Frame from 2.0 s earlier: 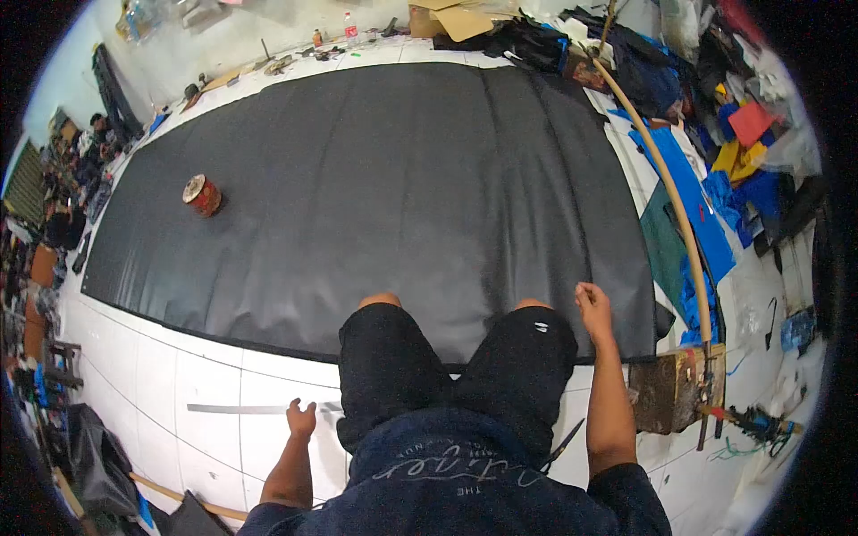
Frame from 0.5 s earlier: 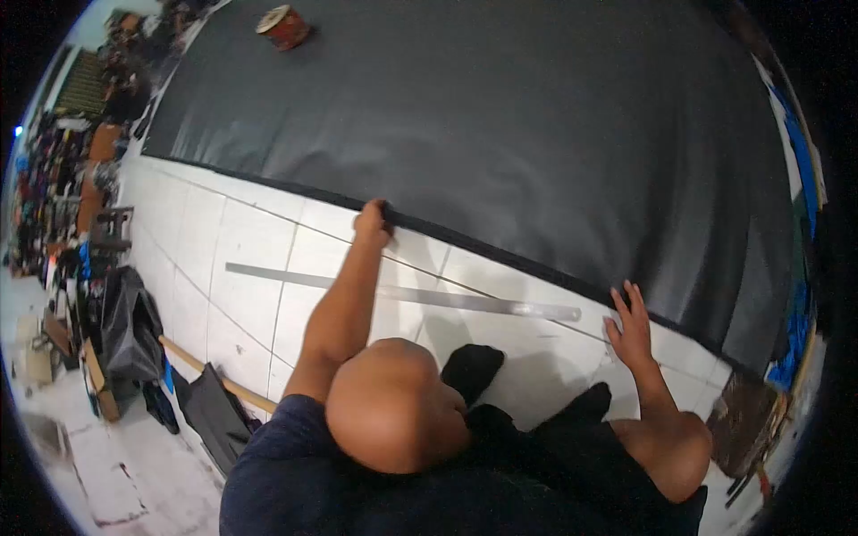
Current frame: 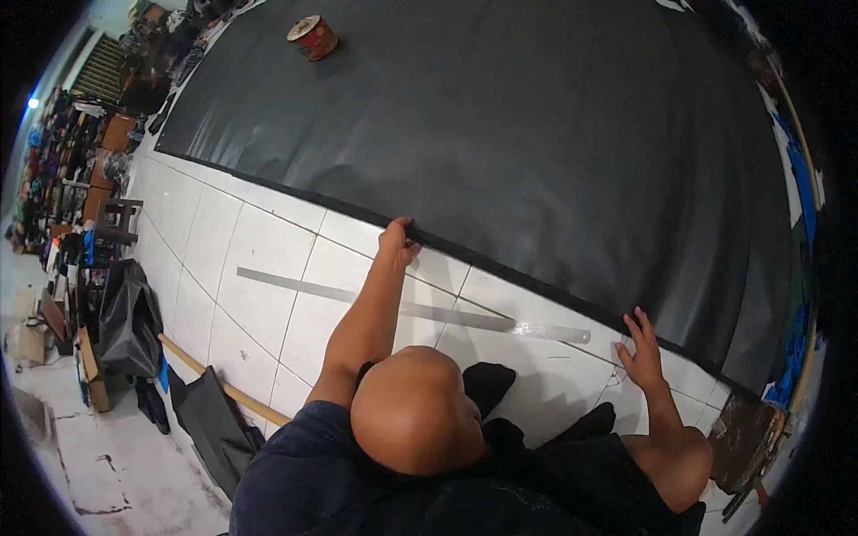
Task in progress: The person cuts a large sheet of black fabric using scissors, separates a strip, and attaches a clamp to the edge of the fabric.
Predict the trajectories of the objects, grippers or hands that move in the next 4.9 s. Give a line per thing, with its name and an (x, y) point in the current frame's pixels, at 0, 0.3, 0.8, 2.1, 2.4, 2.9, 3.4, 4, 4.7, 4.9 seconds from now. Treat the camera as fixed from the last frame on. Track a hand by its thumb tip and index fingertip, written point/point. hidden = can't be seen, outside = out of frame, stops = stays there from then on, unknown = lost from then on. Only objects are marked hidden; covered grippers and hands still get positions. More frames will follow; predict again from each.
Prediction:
large black-handled scissors: (685, 433) (685, 433) (685, 433) (685, 433) (698, 431) (633, 382) (618, 378) (615, 364) (624, 344) (628, 335)
large black fabric sheet: (483, 134) (467, 116) (465, 121) (668, 152) (668, 152) (668, 152) (672, 200) (676, 196) (677, 186) (676, 182)
left hand: (407, 217)/(409, 221) (411, 217)/(410, 220) (412, 215)/(416, 218) (546, 271)/(557, 229) (631, 323)/(642, 284) (627, 324)/(639, 298) (630, 327)/(639, 312) (628, 329)/(641, 316) (614, 340)/(634, 316) (615, 340)/(634, 317)
right hand: (623, 347)/(630, 317) (624, 343)/(632, 315) (623, 343)/(633, 315) (602, 447)/(596, 448) (643, 442)/(636, 439) (631, 413)/(631, 408) (617, 398)/(607, 407) (609, 376)/(603, 384) (619, 354)/(614, 365) (623, 349)/(618, 364)

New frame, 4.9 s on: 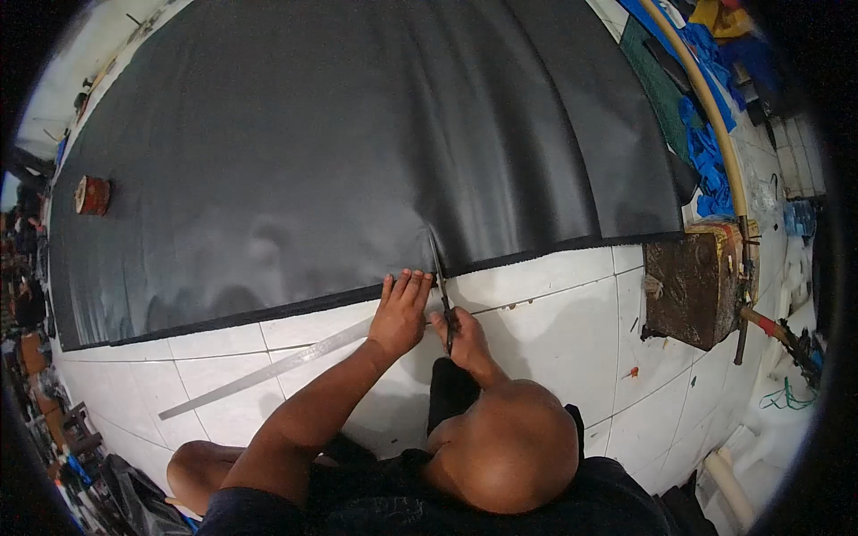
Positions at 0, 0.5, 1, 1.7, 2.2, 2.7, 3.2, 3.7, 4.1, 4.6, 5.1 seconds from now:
large black-handled scissors: (442, 291) (436, 251) (433, 247) (430, 231) (423, 203) (426, 198) (410, 174) (411, 167) (398, 117) (389, 84) (385, 72)
large black fabric sheet: (308, 137) (302, 128) (278, 89) (299, 128) (294, 111) (287, 106) (274, 74) (287, 80) (288, 68) (284, 63) (267, 46)
left hand: (420, 311)/(426, 275) (418, 313)/(425, 279) (418, 316)/(423, 281) (417, 314)/(423, 279) (420, 316)/(424, 276) (443, 317)/(440, 264) (442, 318)/(438, 273) (441, 315)/(438, 271) stops
right hand: (434, 316)/(446, 328) (426, 274)/(442, 293) (424, 272)/(434, 295) (420, 257)/(435, 276) (410, 219)/(428, 242) (421, 209)/(428, 238) (401, 186)/(412, 220) (402, 182)/(413, 207) (386, 124)/(399, 150) (375, 83)/(388, 109) (372, 74)/(385, 98)

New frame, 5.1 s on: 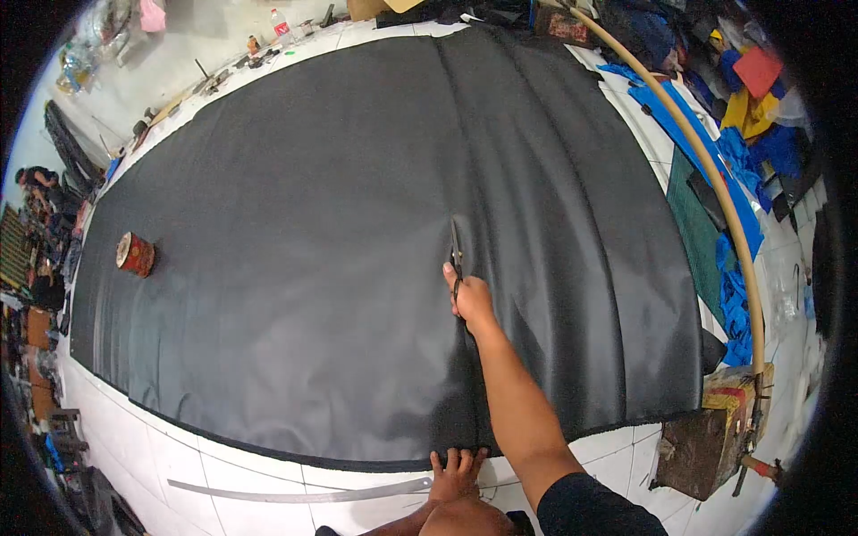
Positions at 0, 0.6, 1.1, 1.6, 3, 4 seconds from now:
large black-handled scissors: (456, 256) (453, 218) (453, 214) (450, 186) (434, 111) (428, 87)
left hand: (473, 483)/(483, 452) (474, 489)/(484, 450) (462, 296)/(433, 262) (461, 295)/(431, 261) (463, 299)/(432, 274) (416, 127)/(398, 113)
right hand: (445, 264)/(455, 292) (442, 219)/(451, 245) (445, 219)/(448, 245) (441, 194)/(448, 219) (426, 114)/(433, 134) (423, 88)/(427, 106)

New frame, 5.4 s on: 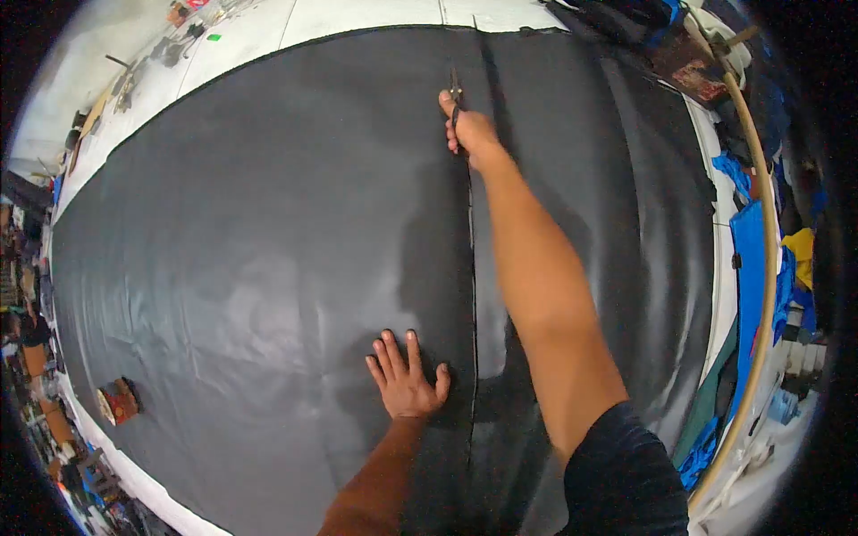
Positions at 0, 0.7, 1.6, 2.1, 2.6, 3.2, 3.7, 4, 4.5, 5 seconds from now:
large black-handled scissors: (456, 95) (510, 249) (452, 62) (494, 111) (520, 480) outside outside stops
large black fabric sheet: (308, 275) (308, 275) (308, 275) (308, 275) (308, 275) (308, 275) (308, 275) (234, 532) (281, 523) (324, 522)
black fabric strip: hidden hidden (585, 349) (585, 349) (585, 349) (585, 349) (585, 349) (585, 349) outside (569, 525)
left hand: (440, 365)/(407, 332) (442, 360)/(410, 329) (441, 366)/(409, 336) (440, 366)/(408, 335) (446, 364)/(408, 334) outside outside outside outside outside
right hand: (439, 90)/(448, 122) (495, 253)/(491, 261) (441, 55)/(448, 85) (479, 138)/(480, 163) (502, 490)/(527, 484) (509, 532)/(529, 516) outside outside outside outside/(599, 535)

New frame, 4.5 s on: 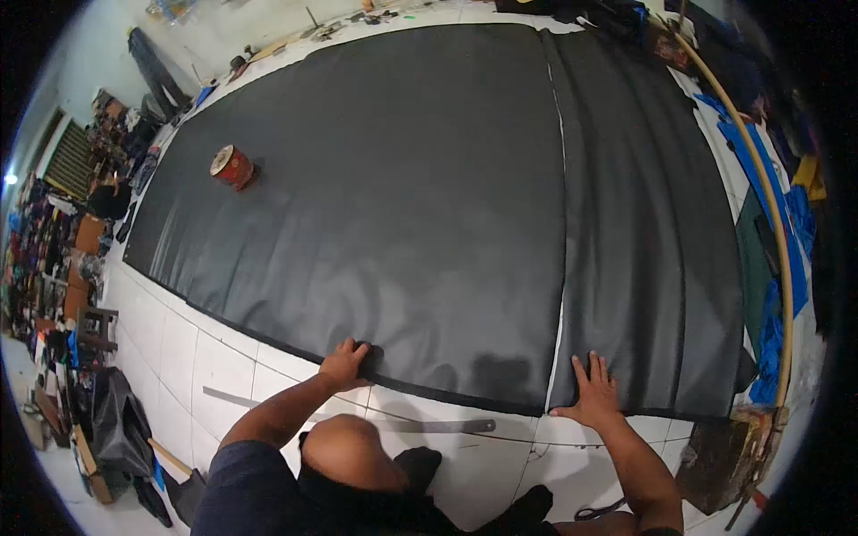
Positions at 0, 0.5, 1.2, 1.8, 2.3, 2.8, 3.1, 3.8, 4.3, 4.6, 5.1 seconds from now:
large black fabric sheet: (375, 201) (422, 216) (406, 214) (391, 226) (356, 224) (342, 244) (346, 236) (396, 239) (411, 241) stops
black fabric strip: (641, 221) (680, 282) (693, 294) (675, 348) stops
left hand: (368, 385)/(367, 349) (370, 385)/(368, 342) (373, 367)/(368, 344) (495, 400)/(504, 371) (494, 402)/(503, 373) (497, 416)/(504, 380) (510, 394)/(501, 383) (519, 363)/(513, 365) stops
right hand: (562, 412)/(580, 364) (723, 337)/(716, 338) (765, 386)/(777, 398) (537, 386)/(562, 385) (534, 390)/(545, 390) (534, 390)/(547, 384) (525, 391)/(545, 385) (512, 369)/(531, 369) (522, 372)/(519, 386) (539, 372)/(531, 381) (502, 374)/(522, 375)

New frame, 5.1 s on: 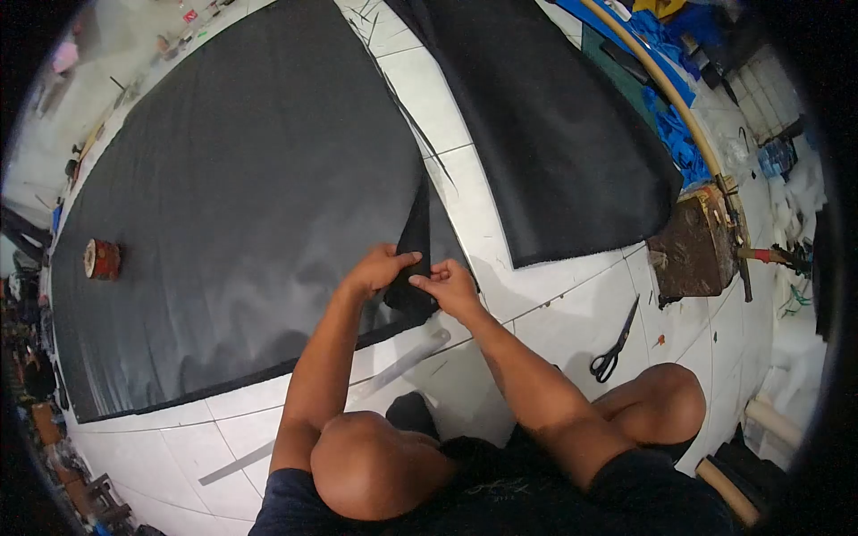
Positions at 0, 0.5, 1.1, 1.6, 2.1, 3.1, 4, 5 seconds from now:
right hand: (412, 280)/(435, 272) (443, 265)/(446, 280) (423, 274)/(439, 283) (449, 255)/(466, 256) (442, 265)/(447, 275) (431, 266)/(451, 260) (415, 278)/(434, 279) (429, 270)/(440, 282)

